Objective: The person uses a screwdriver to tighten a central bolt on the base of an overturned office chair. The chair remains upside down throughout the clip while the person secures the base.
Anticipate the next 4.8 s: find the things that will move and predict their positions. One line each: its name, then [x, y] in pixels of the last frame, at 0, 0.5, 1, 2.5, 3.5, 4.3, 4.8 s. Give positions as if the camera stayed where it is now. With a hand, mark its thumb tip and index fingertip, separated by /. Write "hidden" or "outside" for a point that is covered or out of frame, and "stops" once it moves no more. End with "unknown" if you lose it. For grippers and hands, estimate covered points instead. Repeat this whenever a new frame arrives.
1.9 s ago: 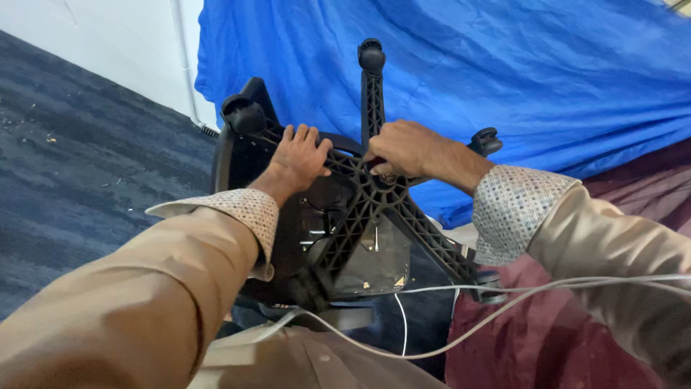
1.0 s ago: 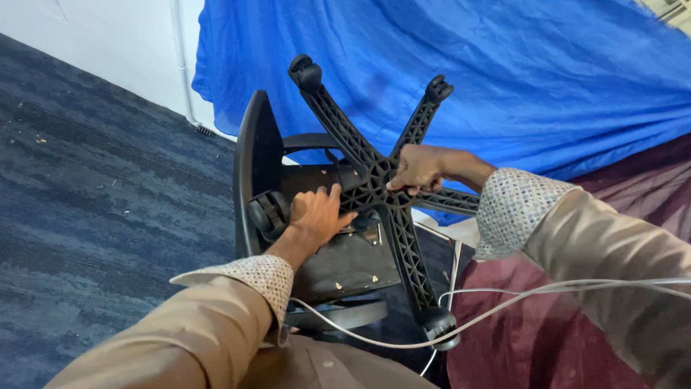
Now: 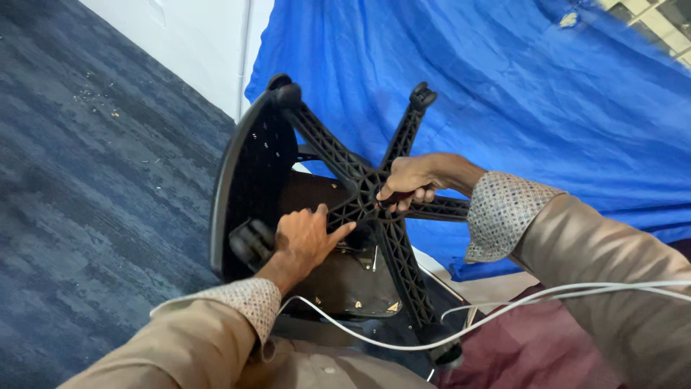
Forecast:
black office chair with five-spoke wheeled base: [365, 204] [361, 197] [361, 199] [360, 212] [366, 208] [364, 216] [364, 219]
screwdriver with dark red handle: [398, 197] [384, 188] [380, 187] [381, 206] [394, 181] [370, 182] [373, 182]
small black-handled tool: hidden [307, 208] [300, 210] hidden [331, 212] [347, 194] [352, 197]
left hand: [354, 225]/[319, 218] [350, 222]/[313, 211] [353, 229]/[316, 223] [340, 225]/[326, 217] [339, 214]/[335, 206] [371, 199]/[366, 183] [372, 205]/[363, 178]
right hand: [378, 198]/[391, 211] [387, 201]/[387, 189] [385, 201]/[383, 190] [377, 221]/[381, 206] [387, 196]/[393, 190] [365, 202]/[367, 179] [361, 193]/[373, 188]

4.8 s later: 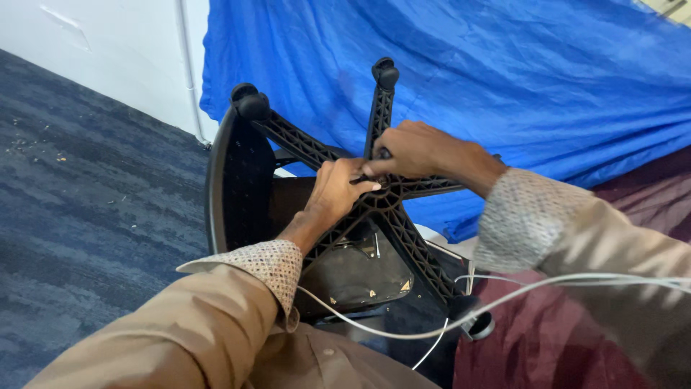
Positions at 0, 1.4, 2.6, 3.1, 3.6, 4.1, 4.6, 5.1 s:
right hand: [369, 172]/[377, 166] [386, 173]/[381, 159] [382, 171]/[388, 147] [379, 155]/[412, 167] [377, 148]/[406, 178] [373, 145]/[390, 157] [382, 169]/[382, 154] [371, 168]/[367, 154]

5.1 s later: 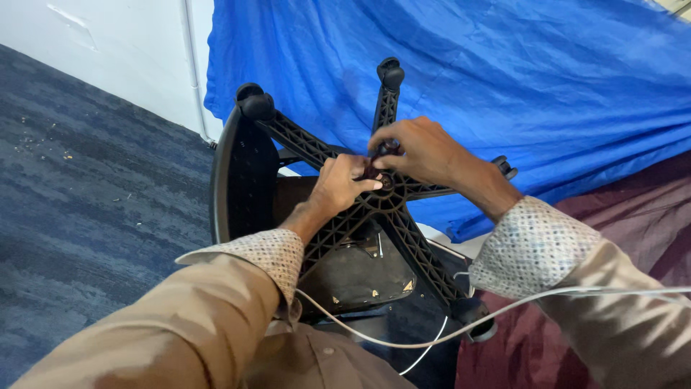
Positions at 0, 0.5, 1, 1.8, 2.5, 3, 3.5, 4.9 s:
right hand: [374, 163]/[370, 149] [370, 147]/[398, 156] [369, 148]/[386, 157] [371, 157]/[393, 145] [368, 154]/[384, 133] [370, 150]/[394, 151] [370, 149]/[392, 149] [365, 151]/[388, 154]

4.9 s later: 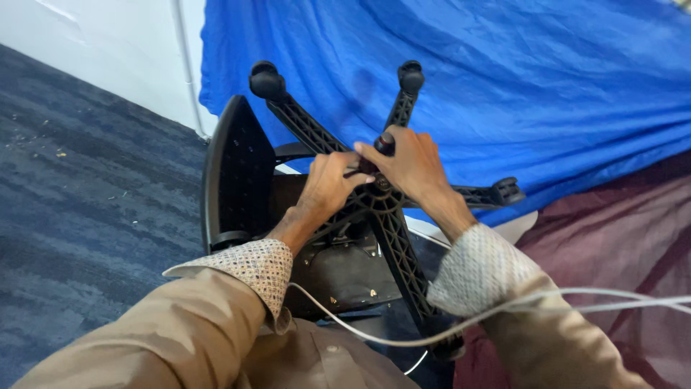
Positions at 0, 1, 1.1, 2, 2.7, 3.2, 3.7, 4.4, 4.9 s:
screwdriver with dark red handle: [378, 153] [395, 159] [392, 155] [389, 153] [384, 152] [392, 156] [419, 144] [413, 148] [411, 151]
left hand: [370, 176]/[359, 154] [383, 187]/[368, 167] [380, 183]/[366, 164] [376, 179]/[371, 160] [375, 177]/[366, 144] [360, 205]/[360, 180] [364, 203]/[359, 186] [358, 187]/[354, 177] [354, 192]/[357, 181]
right hand: [362, 150]/[386, 153] [371, 156]/[404, 154] [369, 150]/[398, 156] [376, 157]/[403, 142] [380, 160]/[381, 134] [379, 145]/[399, 143] [407, 133]/[424, 134] [400, 140]/[416, 137] [411, 150]/[408, 136]

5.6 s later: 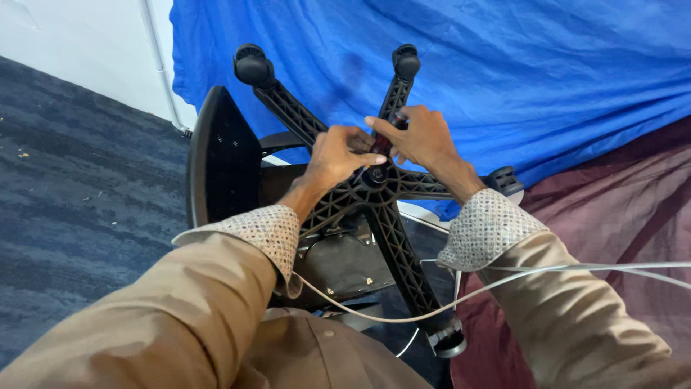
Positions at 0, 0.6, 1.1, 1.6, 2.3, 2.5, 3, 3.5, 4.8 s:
screwdriver with dark red handle: [387, 137] [368, 132] [371, 130] [378, 130] [381, 131] [383, 130] [390, 139] stops
small black-handled tool: [360, 147] [350, 152] [350, 155] [348, 158] [352, 154] [353, 154] [357, 158] [368, 152] [357, 158]
right hand: [373, 126]/[395, 142] [354, 126]/[386, 122] [359, 127]/[383, 112] [369, 128]/[371, 108] [370, 121]/[393, 116] [368, 122]/[393, 121] [375, 131]/[404, 131] [379, 122]/[400, 125] [376, 125]/[409, 130]

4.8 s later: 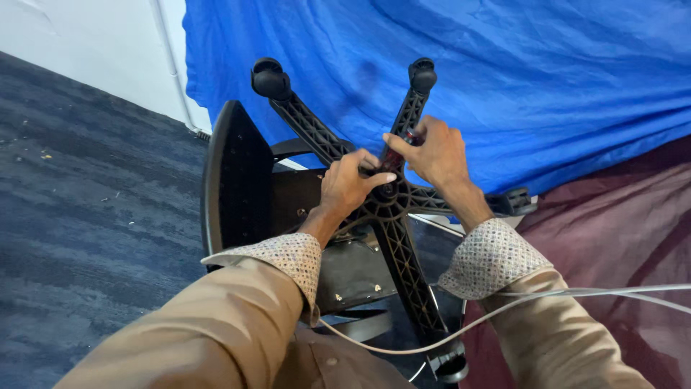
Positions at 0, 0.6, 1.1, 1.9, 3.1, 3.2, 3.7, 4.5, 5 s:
black office chair with five-spoke wheeled base: [381, 205] [380, 200] [383, 198] [388, 198] stops
screwdriver with dark red handle: [399, 153] [391, 144] [395, 143] [396, 141] [390, 139] [395, 140] [386, 141] [385, 136] [382, 135]
left hand: [395, 175]/[377, 165] [391, 170]/[370, 163] [395, 171]/[373, 160] [389, 168]/[375, 164] [387, 168]/[382, 162] [389, 169]/[383, 162] [385, 170]/[383, 162] [385, 167]/[377, 161] [386, 164]/[378, 154]
right hand: [388, 139]/[420, 143] [383, 135]/[407, 129] [387, 135]/[413, 126] [379, 141]/[401, 133] [384, 139]/[383, 112] [389, 142]/[392, 117] [392, 143]/[384, 114] [381, 132]/[382, 96] [363, 129]/[383, 110]

